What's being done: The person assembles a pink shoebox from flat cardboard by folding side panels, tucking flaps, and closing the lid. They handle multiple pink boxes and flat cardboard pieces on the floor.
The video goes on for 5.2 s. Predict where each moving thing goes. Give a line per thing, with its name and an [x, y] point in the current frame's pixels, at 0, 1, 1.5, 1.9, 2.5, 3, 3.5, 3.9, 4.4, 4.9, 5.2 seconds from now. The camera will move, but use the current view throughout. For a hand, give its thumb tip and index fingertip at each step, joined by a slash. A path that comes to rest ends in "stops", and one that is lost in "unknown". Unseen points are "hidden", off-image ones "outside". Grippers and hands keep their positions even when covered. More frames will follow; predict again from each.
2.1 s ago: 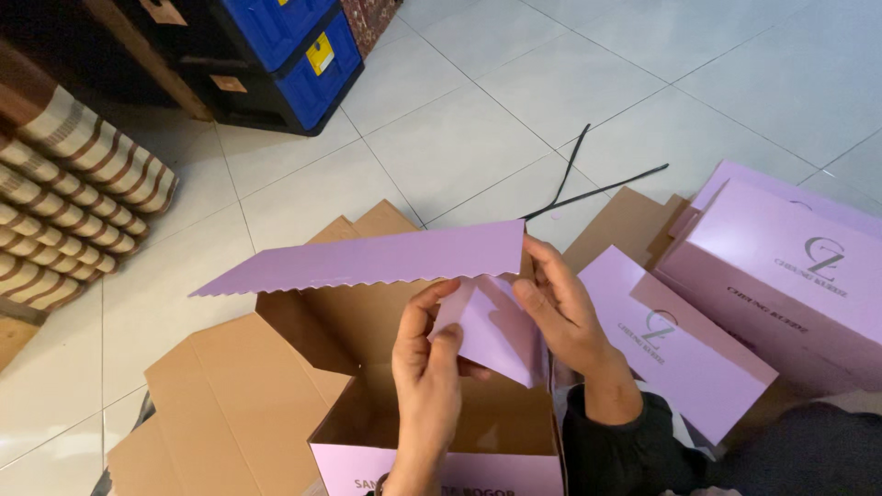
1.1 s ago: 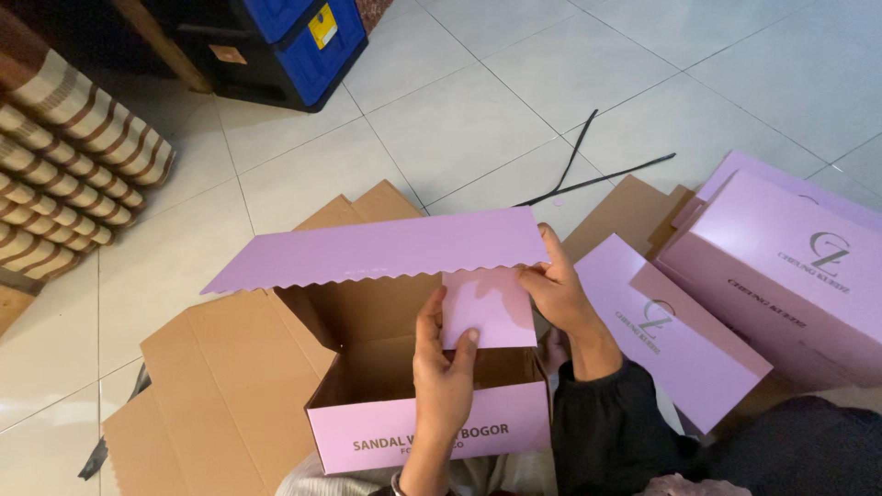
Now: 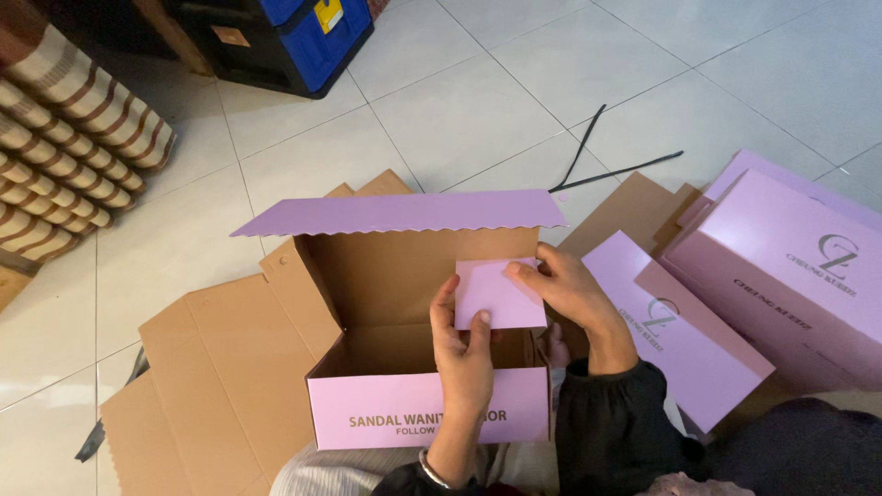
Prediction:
left hand: [485, 314]/[457, 278] [305, 288]/[291, 260] [298, 316]/[274, 268] [303, 336]/[328, 290] [321, 341]/[344, 297] [350, 328]/[350, 293] [346, 332]/[347, 293] [347, 329]/[350, 297] [310, 309]/[312, 263] [314, 305]/[291, 242] [313, 302]/[296, 251]
right hand: [514, 270]/[519, 261] [522, 267]/[520, 258] [522, 257]/[519, 258] [524, 241]/[515, 246] [505, 258]/[501, 235] [500, 269]/[496, 235] [505, 276]/[513, 218] [509, 309]/[517, 207] [503, 300]/[514, 203] stops

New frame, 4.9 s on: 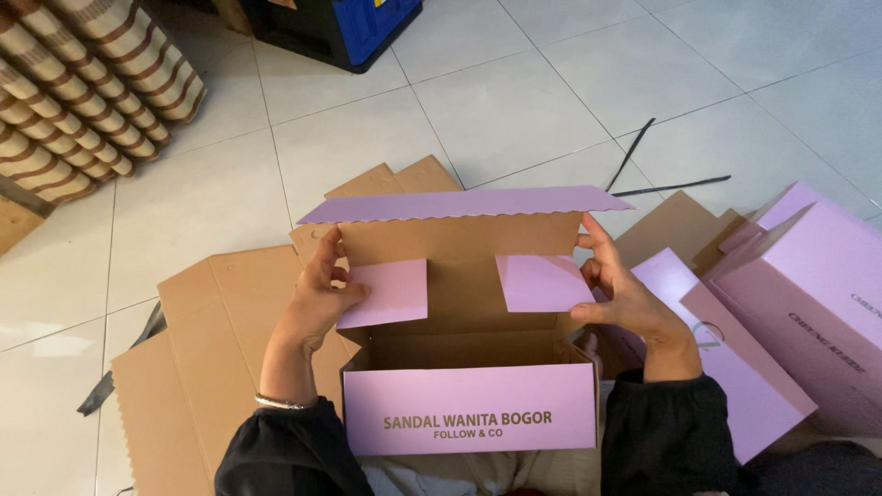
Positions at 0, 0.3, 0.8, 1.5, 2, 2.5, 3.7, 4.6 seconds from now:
pink cardboard shoebox: [466, 324] [464, 324] [465, 322] [462, 319] [457, 316] [439, 322] [472, 353] [483, 321]
left hand: [365, 294]/[346, 225] [364, 291]/[348, 235] [368, 303]/[366, 256] [370, 297]/[368, 266] [364, 298]/[362, 261] [331, 293]/[308, 241] [576, 372]/[571, 382] [561, 376]/[555, 367]
right hand: [571, 314]/[587, 216] [572, 320]/[584, 217] [567, 315]/[581, 225] [567, 318]/[534, 277] [575, 271]/[540, 258] [563, 278]/[535, 259] [578, 370]/[586, 355] [577, 349]/[599, 352]

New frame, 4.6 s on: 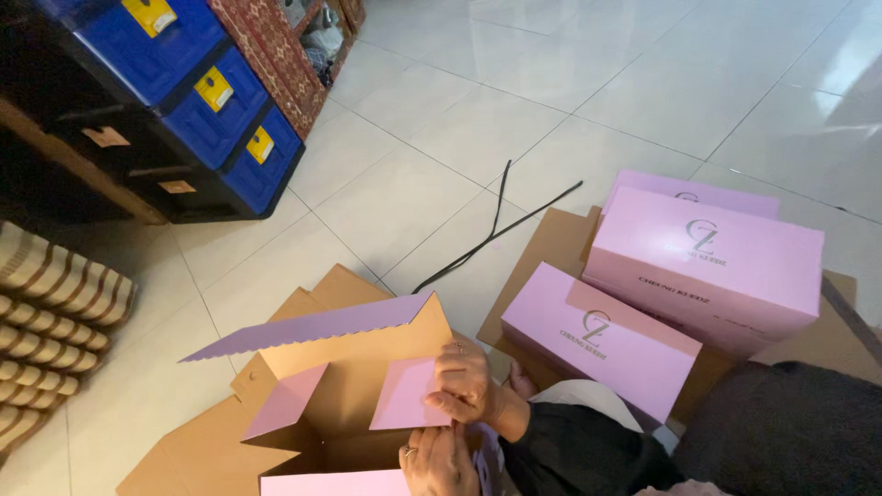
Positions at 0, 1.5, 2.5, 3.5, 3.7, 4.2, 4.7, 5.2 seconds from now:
pink cardboard shoebox: [361, 406] [360, 440] [367, 469] [339, 401] [338, 394] [340, 396] [319, 399] [323, 401]
left hand: [458, 422]/[451, 416] [474, 427]/[467, 428] outside/[243, 466] [212, 454]/[230, 408] [205, 435]/[241, 400] [221, 451]/[246, 408] [223, 444]/[239, 410] [225, 444]/[240, 414]
right hand: [425, 400]/[456, 392] [448, 328]/[434, 315] [451, 372]/[434, 377] [397, 305]/[384, 296] [399, 305]/[388, 296] [406, 300]/[391, 291] [418, 261]/[389, 256] [385, 327]/[388, 252]

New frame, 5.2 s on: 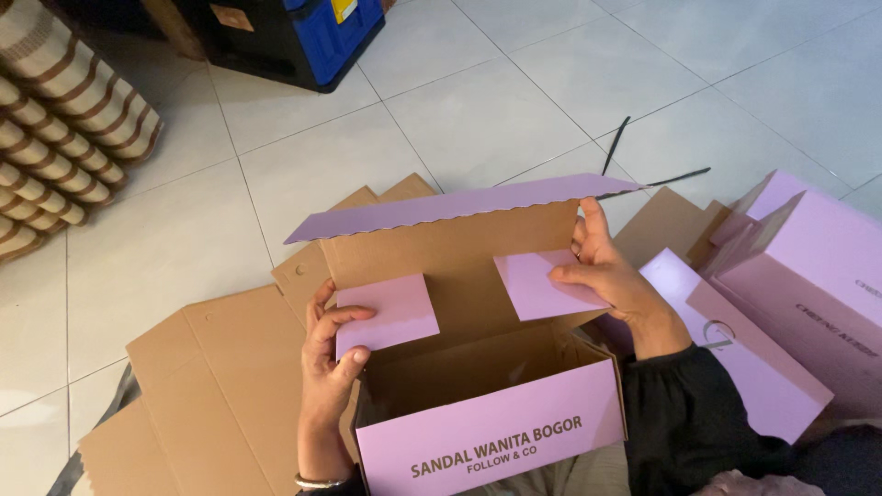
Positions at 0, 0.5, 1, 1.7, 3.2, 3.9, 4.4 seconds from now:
pink cardboard shoebox: [471, 333] [477, 345] [476, 374] [460, 357] [496, 381] [489, 374] [510, 370]
left hand: [366, 350]/[367, 319] [362, 332]/[326, 300] [360, 332]/[333, 296] [354, 300]/[336, 267] [363, 376]/[338, 320] [376, 378]/[345, 313] [408, 371]/[371, 307]
right hand: [555, 274]/[576, 188] [557, 257]/[556, 247] [560, 259]/[569, 264] [542, 302]/[532, 236] [578, 319]/[564, 249] [559, 313]/[563, 254] [575, 297]/[572, 259]

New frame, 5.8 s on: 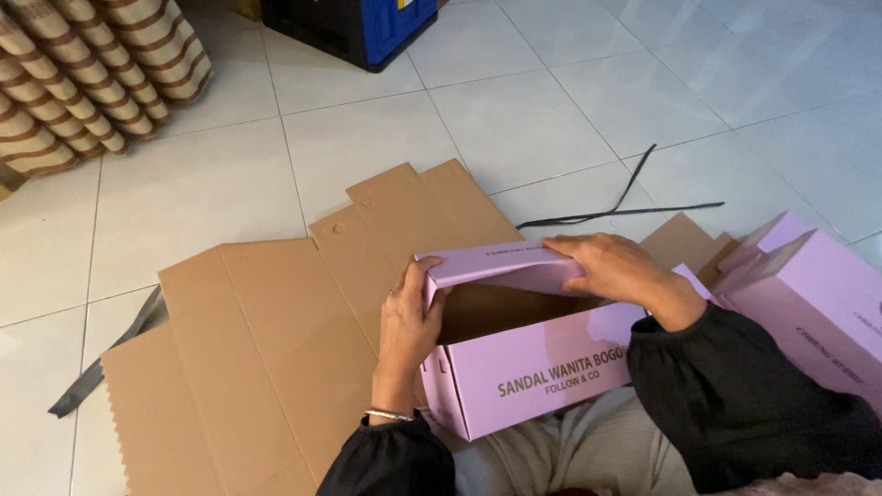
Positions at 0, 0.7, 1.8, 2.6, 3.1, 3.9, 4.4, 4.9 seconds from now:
pink cardboard shoebox: [524, 335] [536, 332] [488, 253] [463, 251] [465, 251] [483, 242] [477, 282] [464, 278]
left hand: [446, 287]/[436, 258] [448, 284]/[440, 263] [411, 280]/[396, 255] [390, 238]/[359, 220] [526, 325]/[556, 260] [569, 208]/[570, 149] [562, 299]/[598, 240] [534, 304]/[573, 268]
right hand: [563, 290]/[537, 239] [577, 255]/[562, 242] [584, 260]/[579, 231] [554, 275]/[548, 257] [556, 269]/[567, 225] [566, 278]/[558, 229] [559, 268]/[550, 250] [565, 288]/[543, 265]

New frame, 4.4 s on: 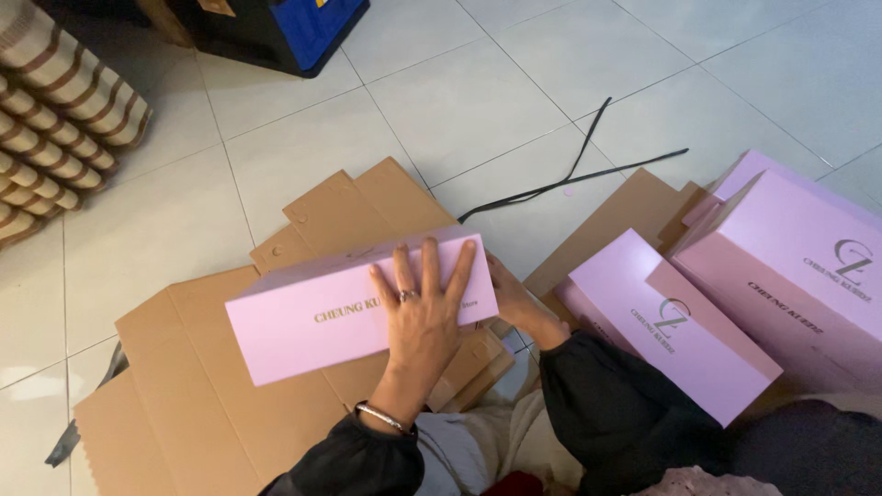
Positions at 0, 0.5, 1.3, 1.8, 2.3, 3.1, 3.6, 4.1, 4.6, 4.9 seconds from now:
pink cardboard shoebox: [362, 306] [356, 301] [370, 292] [428, 271] [429, 261] [430, 265] [421, 254] [436, 274] [437, 299] [433, 298]
left hand: [451, 309]/[468, 247] [434, 315]/[457, 276] [213, 356]/[209, 333] [347, 340]/[335, 315] [360, 331]/[330, 297] [339, 298]/[323, 269] [338, 303]/[330, 271] [339, 295]/[342, 275] [319, 291]/[336, 283] [351, 307]/[332, 275]
right hand: [456, 274]/[450, 254] [467, 292]/[451, 268] [476, 263]/[467, 249] [542, 209]/[523, 216] [484, 278]/[508, 202] [413, 307]/[346, 242] [371, 264]/[340, 190] [395, 312]/[347, 239] [400, 356]/[357, 319] [398, 365]/[374, 303]

